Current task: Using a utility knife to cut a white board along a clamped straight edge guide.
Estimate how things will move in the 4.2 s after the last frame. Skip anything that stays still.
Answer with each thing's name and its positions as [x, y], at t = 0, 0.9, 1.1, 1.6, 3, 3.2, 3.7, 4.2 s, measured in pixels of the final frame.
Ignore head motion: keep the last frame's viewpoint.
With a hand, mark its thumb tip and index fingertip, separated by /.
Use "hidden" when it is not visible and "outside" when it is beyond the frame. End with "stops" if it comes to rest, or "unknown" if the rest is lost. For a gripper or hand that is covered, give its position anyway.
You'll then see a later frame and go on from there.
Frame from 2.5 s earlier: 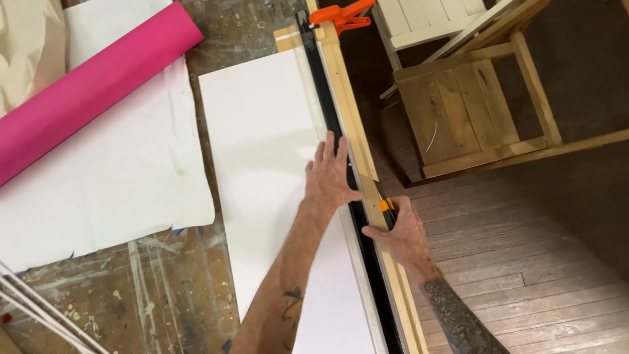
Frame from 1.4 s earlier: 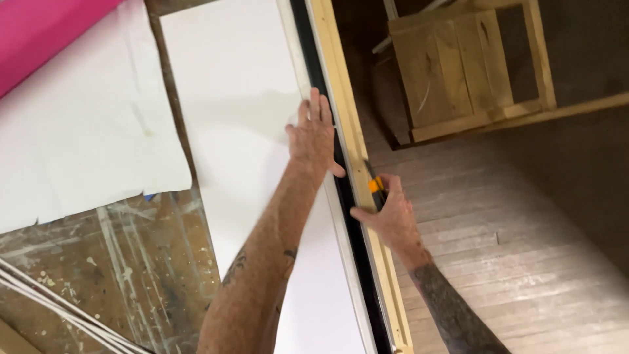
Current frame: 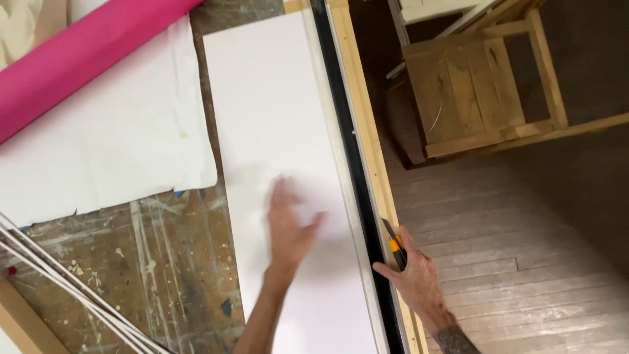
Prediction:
yellow and black utility knife: [396, 251] [402, 251] [402, 251] [403, 254] [344, 23] [342, 24] stops
left hand: [317, 215]/[298, 192] [371, 198]/[353, 127] stops
right hand: [375, 266]/[405, 225] [380, 262]/[409, 226] [380, 263]/[409, 227] [381, 264]/[410, 226] [346, 41]/[348, 9] [345, 40]/[346, 9] [339, 41]/[339, 12] [342, 42]/[339, 13]

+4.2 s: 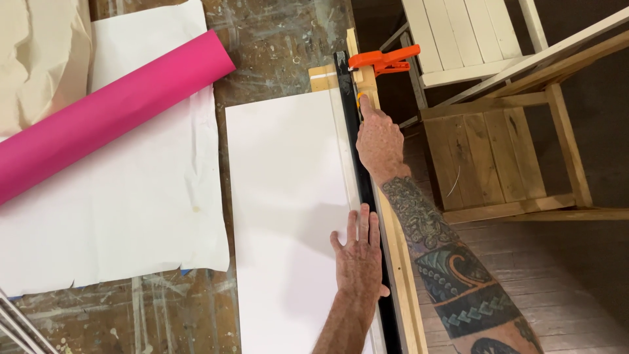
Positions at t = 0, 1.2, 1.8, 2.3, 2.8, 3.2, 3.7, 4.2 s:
yellow and black utility knife: [362, 108] [365, 128] [369, 151] [375, 180] [380, 216] [388, 252] [400, 310] outside
left hand: [385, 296]/[372, 215] [383, 294]/[373, 218] [383, 293]/[372, 215] [383, 291]/[370, 213] [383, 288]/[370, 210] [373, 279]/[373, 210] [381, 286]/[368, 205] [380, 285]/[368, 204]
right hand: [363, 125]/[363, 97] [369, 147]/[366, 119] [373, 171]/[370, 141] [377, 203]/[376, 171] [384, 238]/[382, 205] [390, 276]/[390, 240] [401, 336]/[403, 299] outside

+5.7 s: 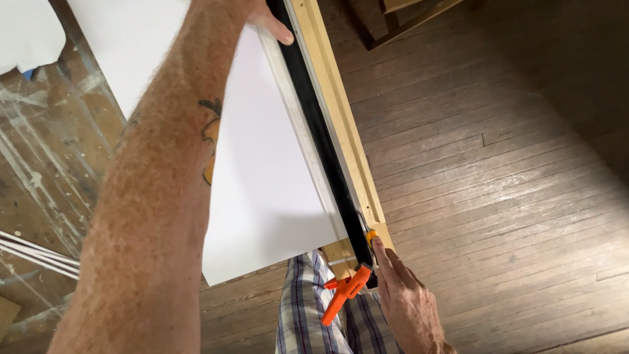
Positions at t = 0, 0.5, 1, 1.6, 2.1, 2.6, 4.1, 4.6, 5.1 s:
yellow and black utility knife: [374, 246] [380, 259] [402, 273] outside outside outside outside outside [306, 43]
right hand: [379, 274]/[378, 241] [387, 291]/[383, 254] [403, 290]/[399, 249] outside outside outside outside outside [311, 69]/[308, 24]

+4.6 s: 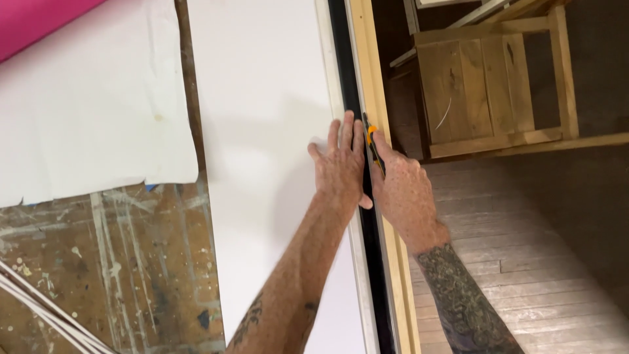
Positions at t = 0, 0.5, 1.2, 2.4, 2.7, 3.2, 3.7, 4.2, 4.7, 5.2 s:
yellow and black utility knife: [374, 146] [385, 222] [399, 333] outside outside outside outside outside outside outside
large white board: [270, 157] [270, 157] [270, 157] [270, 157] [270, 157] [270, 157] [270, 157] [270, 157] [270, 157] [271, 175]
left hand: [366, 209]/[359, 125] [369, 206]/[357, 118] [365, 202]/[355, 122] [364, 200]/[348, 134] [363, 197]/[358, 116] [365, 202]/[357, 123] outside outside outside outside
right hand: [374, 167]/[374, 130] [386, 244]/[389, 207] outside/[404, 322] outside outside outside outside outside outside outside

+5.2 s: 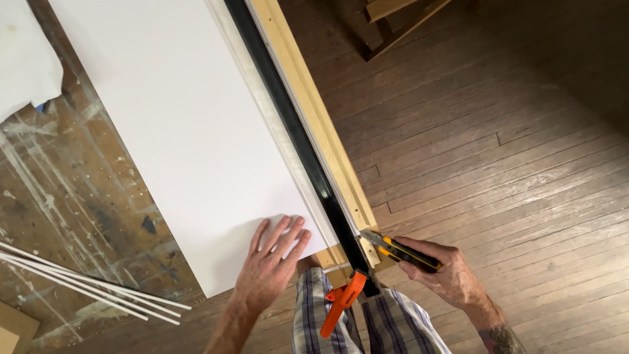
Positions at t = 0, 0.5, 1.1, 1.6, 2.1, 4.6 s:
yellow and black utility knife: [401, 252] [399, 251] [396, 248] [397, 244] [392, 242] [283, 270]
left hand: [294, 262]/[309, 232] [297, 256]/[317, 239] [347, 256]/[354, 238] [361, 237]/[351, 226] [362, 236]/[353, 227] [99, 294]/[106, 265]
right hand: [401, 268]/[397, 240] [400, 266]/[395, 238] [404, 266]/[396, 239] [403, 260]/[394, 238] [394, 255]/[386, 236] [277, 263]/[263, 296]

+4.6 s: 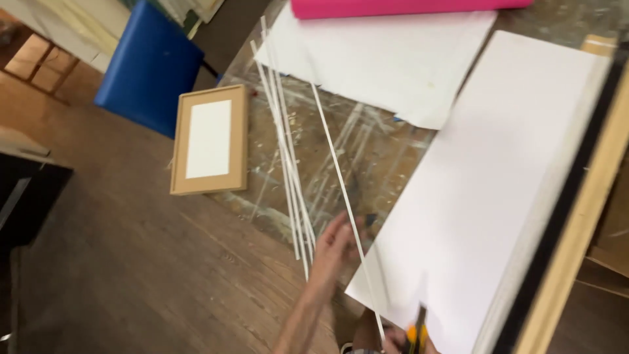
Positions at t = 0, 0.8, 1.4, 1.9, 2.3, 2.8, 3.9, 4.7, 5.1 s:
yellow and black utility knife: [418, 334] [355, 267] [381, 305] [388, 308] [409, 315] [584, 323] [616, 218] [602, 235] [599, 235]
large white board: [491, 182] [491, 182] [491, 182] [491, 182] [491, 182] [480, 190] [486, 157] [498, 160] [500, 160]
thin white strip: [344, 192] [305, 147] stops
left hand: [348, 227]/[348, 213] [331, 284]/[333, 283] [323, 283]/[323, 284] [307, 276]/[312, 277] [289, 266]/[291, 265] [411, 223]/[393, 195] [445, 159]/[420, 146] [428, 201]/[398, 182] [423, 206]/[404, 180]
right hand: [416, 325]/[383, 332] [339, 273]/[345, 263] [361, 307]/[362, 303] [368, 309]/[371, 306] [388, 315]/[391, 315] [561, 322]/[569, 305] [590, 216]/[595, 220] [583, 235]/[588, 232] [574, 236]/[588, 240]

